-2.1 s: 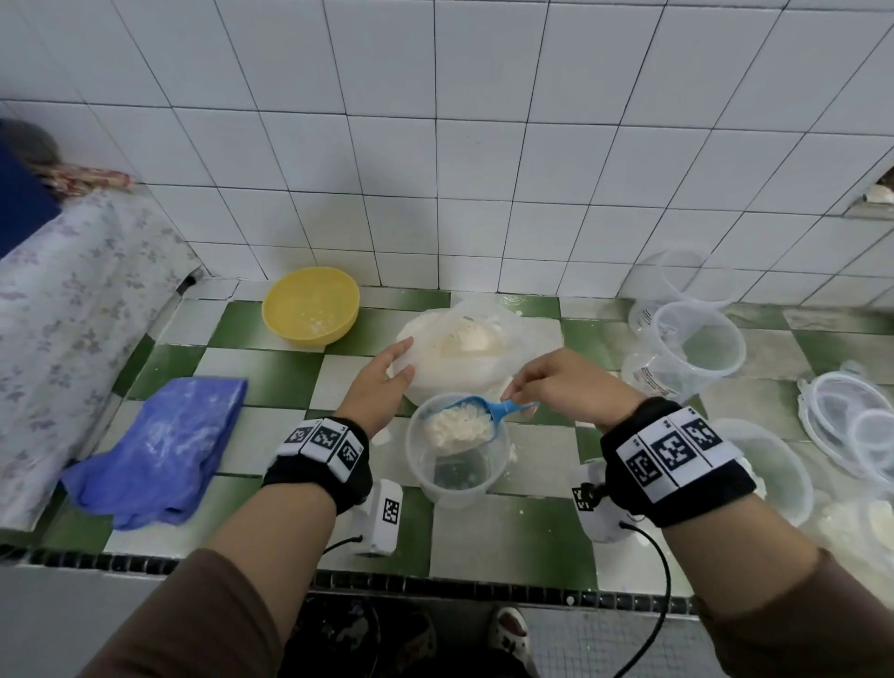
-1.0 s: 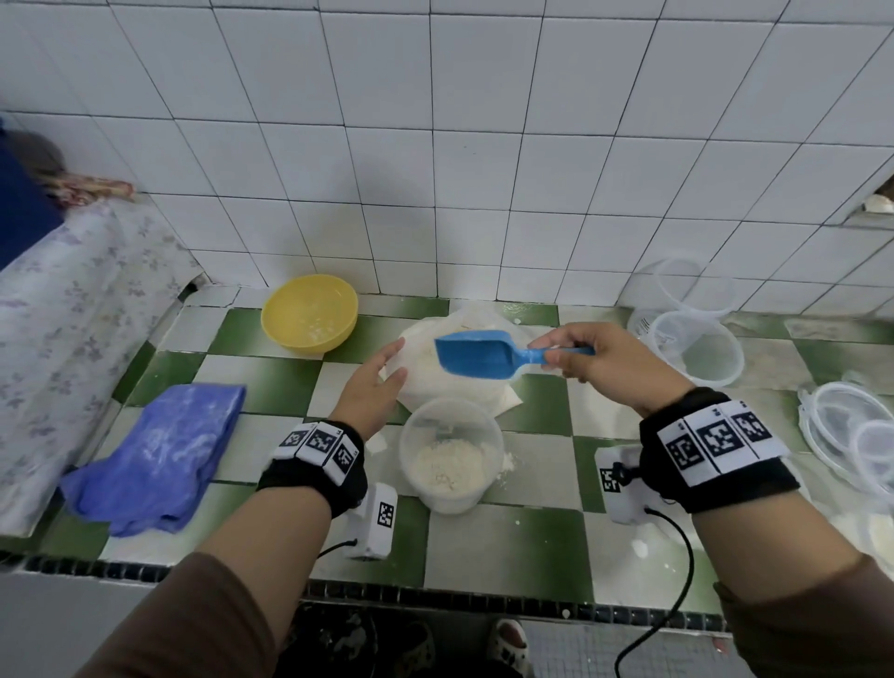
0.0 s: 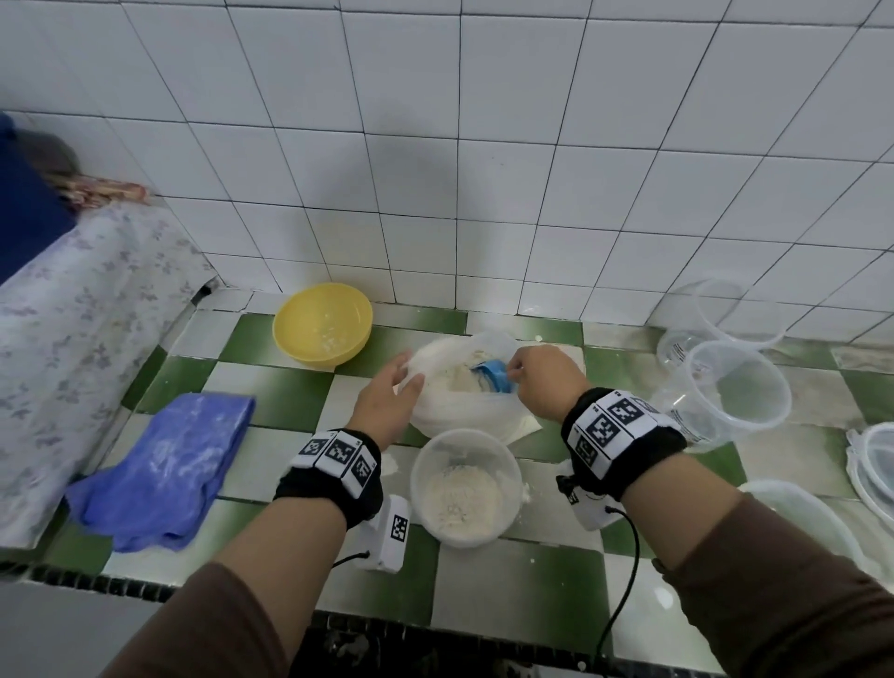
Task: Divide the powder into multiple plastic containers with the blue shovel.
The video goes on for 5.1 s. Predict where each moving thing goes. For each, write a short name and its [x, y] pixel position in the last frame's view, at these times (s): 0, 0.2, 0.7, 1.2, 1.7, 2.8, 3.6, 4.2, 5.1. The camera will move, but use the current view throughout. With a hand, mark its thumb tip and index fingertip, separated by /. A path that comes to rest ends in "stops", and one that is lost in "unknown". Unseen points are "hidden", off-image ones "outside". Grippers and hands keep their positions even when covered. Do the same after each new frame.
blue plastic scoop: [493, 375] [486, 374] [486, 374] [490, 379] [509, 372] [483, 465] [503, 434] [521, 366] [477, 378]
left hand: [420, 375]/[405, 353] [424, 375]/[412, 352] [423, 379]/[413, 356] [425, 396]/[401, 364] [422, 408]/[405, 368] [414, 413]/[405, 376] [411, 402]/[401, 372] [418, 390]/[398, 363] [423, 390]/[415, 356]
right hand: [522, 382]/[514, 385] [509, 375]/[506, 384] [509, 371]/[509, 382] [522, 374]/[519, 388] [553, 365]/[541, 374] [523, 460]/[506, 461] [564, 429]/[543, 433] [566, 376]/[550, 361] [511, 374]/[507, 386]

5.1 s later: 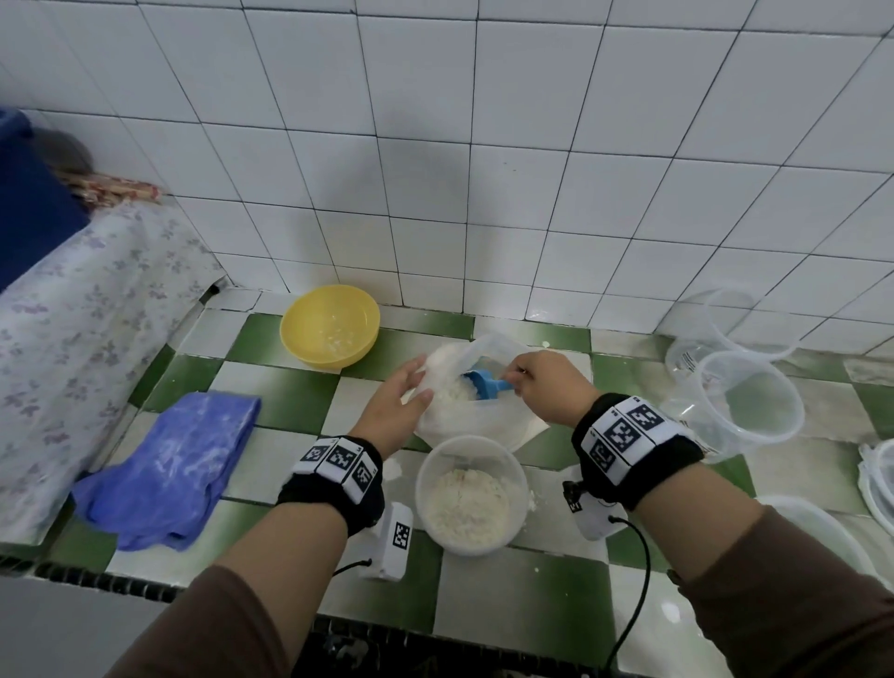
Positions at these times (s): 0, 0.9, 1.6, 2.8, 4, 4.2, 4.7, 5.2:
blue plastic scoop: [485, 384] [479, 395] [517, 380] [491, 480] [514, 364] [505, 368] [491, 383] [478, 391]
left hand: [430, 395]/[423, 360] [416, 392]/[409, 369] [420, 408]/[406, 376] [423, 423]/[404, 390] [430, 392]/[407, 367] [429, 393]/[408, 372] [426, 398]/[416, 378] [425, 397]/[415, 378]
right hand: [519, 381]/[514, 393] [506, 389]/[504, 405] [568, 374]/[549, 386] [543, 470]/[517, 460] [561, 387]/[541, 366] [544, 381]/[529, 363] [522, 384]/[513, 390] [502, 379]/[497, 391]

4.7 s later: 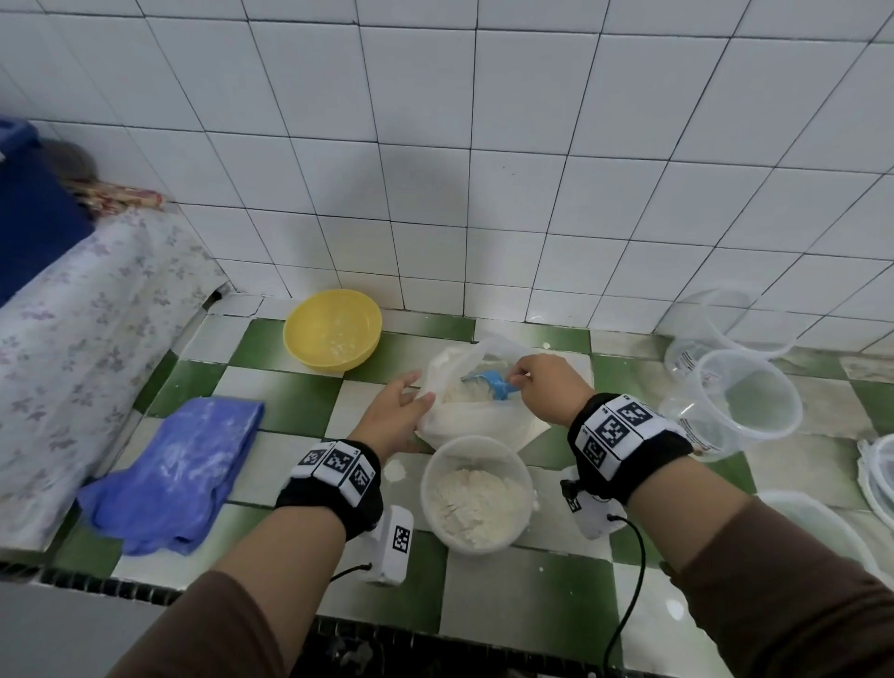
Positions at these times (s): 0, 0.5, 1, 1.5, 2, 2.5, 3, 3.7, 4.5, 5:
blue plastic scoop: [493, 383] [480, 392] [480, 395] [506, 388] [512, 426] [507, 471] [494, 479] [538, 373] [513, 387] [497, 388]
left hand: [430, 399]/[419, 380] [429, 398]/[418, 380] [430, 400]/[414, 381] [431, 415]/[409, 390] [421, 423]/[410, 397] [423, 427]/[411, 401] [423, 425]/[412, 399] [435, 407]/[405, 389] [439, 403]/[411, 381] [437, 408]/[418, 382]
right hand: [524, 384]/[515, 391] [504, 379]/[499, 392] [502, 386]/[499, 403] [545, 380]/[533, 392] [567, 417]/[547, 429] [547, 458]/[536, 468] [546, 469]/[521, 461] [592, 377]/[574, 384] [543, 371]/[534, 378] [526, 375]/[520, 388]

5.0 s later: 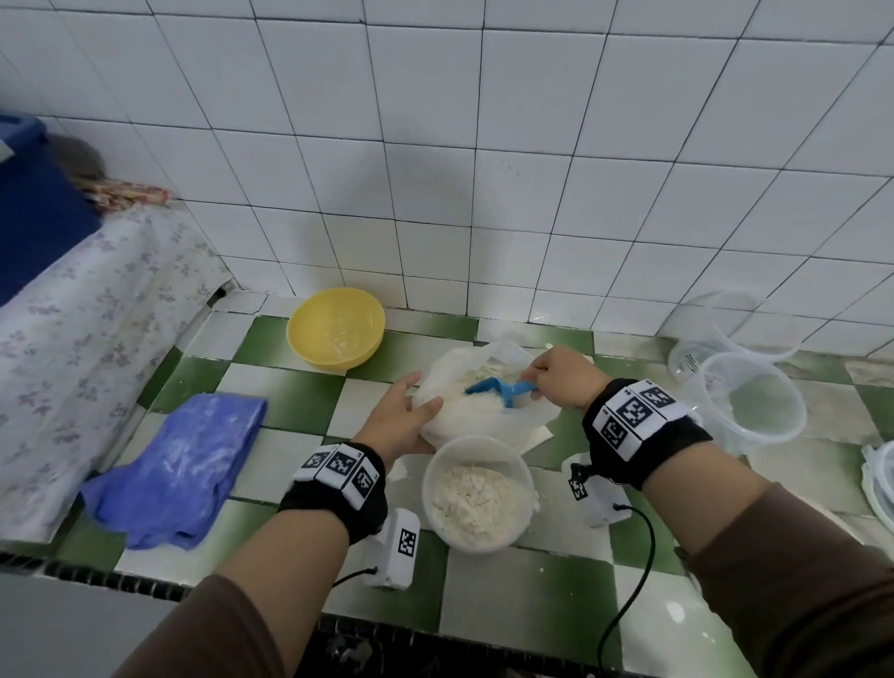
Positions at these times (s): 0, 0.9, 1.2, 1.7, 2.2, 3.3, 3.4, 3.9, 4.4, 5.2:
blue plastic scoop: [499, 389] [502, 391] [509, 385] [510, 421] [506, 466] [516, 416] [529, 393] [519, 383] [483, 388] [484, 391]
left hand: [438, 407]/[420, 381] [437, 411]/[414, 385] [433, 414]/[413, 390] [426, 426]/[419, 394] [429, 430]/[427, 402] [420, 415]/[410, 392] [424, 409]/[405, 390] [429, 396]/[414, 375] [429, 397]/[422, 371] [430, 399]/[423, 373]
right hand: [528, 375]/[522, 389] [531, 382]/[533, 397] [548, 377]/[547, 390] [569, 405]/[550, 423] [559, 457]/[543, 466] [586, 434]/[563, 434] [594, 415]/[571, 410] [566, 385]/[546, 381] [517, 379]/[507, 387] [518, 372]/[506, 385]

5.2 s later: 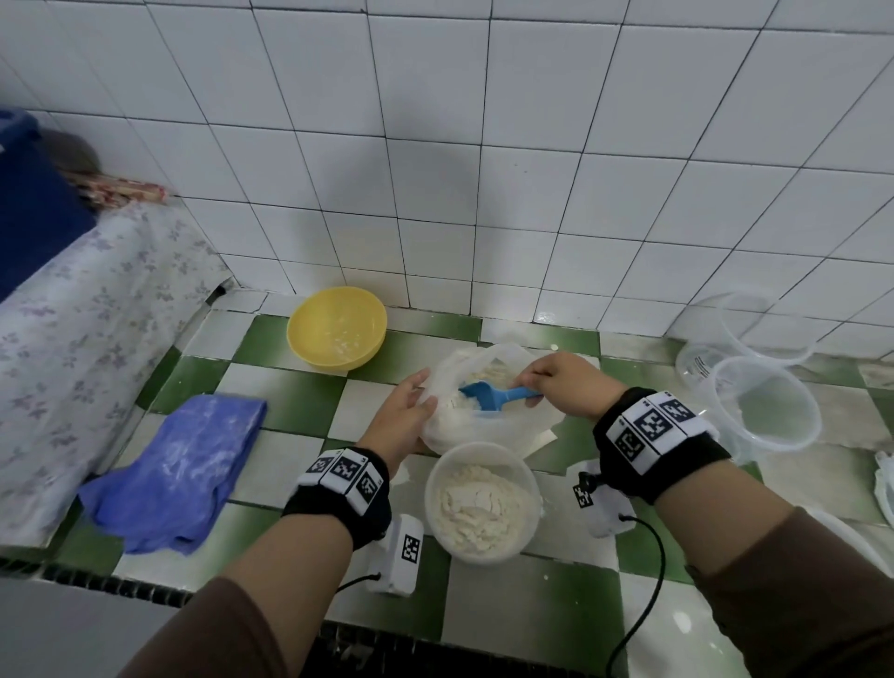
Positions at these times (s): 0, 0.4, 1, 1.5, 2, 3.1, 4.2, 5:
blue plastic scoop: [489, 396] [484, 400] [501, 396] [524, 391] [517, 464] [505, 475] [530, 386] [508, 408]
left hand: [433, 404]/[426, 376] [433, 401]/[424, 376] [429, 409]/[415, 385] [432, 423]/[419, 397] [436, 437]/[428, 404] [434, 441]/[425, 397] [441, 408]/[433, 379] [438, 408]/[434, 382]
right hand: [524, 376]/[511, 389] [510, 385]/[500, 396] [535, 387]/[524, 400] [578, 386]/[559, 402] [582, 447]/[562, 465] [572, 473]/[549, 476] [575, 392]/[554, 376] [543, 404]/[532, 409]

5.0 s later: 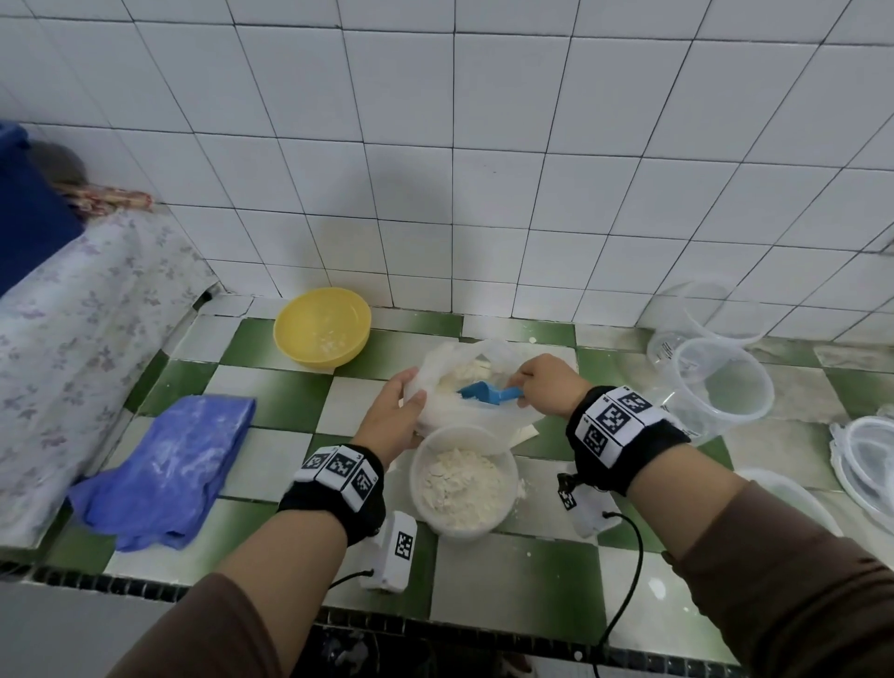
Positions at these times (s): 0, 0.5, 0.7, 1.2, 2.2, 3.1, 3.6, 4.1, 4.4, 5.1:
blue plastic scoop: [487, 393] [469, 387] [471, 389] [492, 385] [494, 460] [498, 450] [485, 479] [486, 490] [490, 470] [503, 391]
left hand: [420, 395]/[417, 372] [422, 388]/[414, 364] [422, 390]/[413, 367] [418, 406]/[409, 379] [415, 432]/[401, 403] [417, 449]/[432, 452] [419, 449]/[436, 449] stops
right hand: [519, 387]/[510, 393] [496, 384]/[487, 389] [489, 386]/[489, 400] [517, 386]/[516, 402] [544, 451]/[527, 455] [552, 450]/[534, 453] [531, 467]/[510, 467] [538, 475]/[511, 479] [546, 465]/[518, 462] [545, 407]/[532, 398]

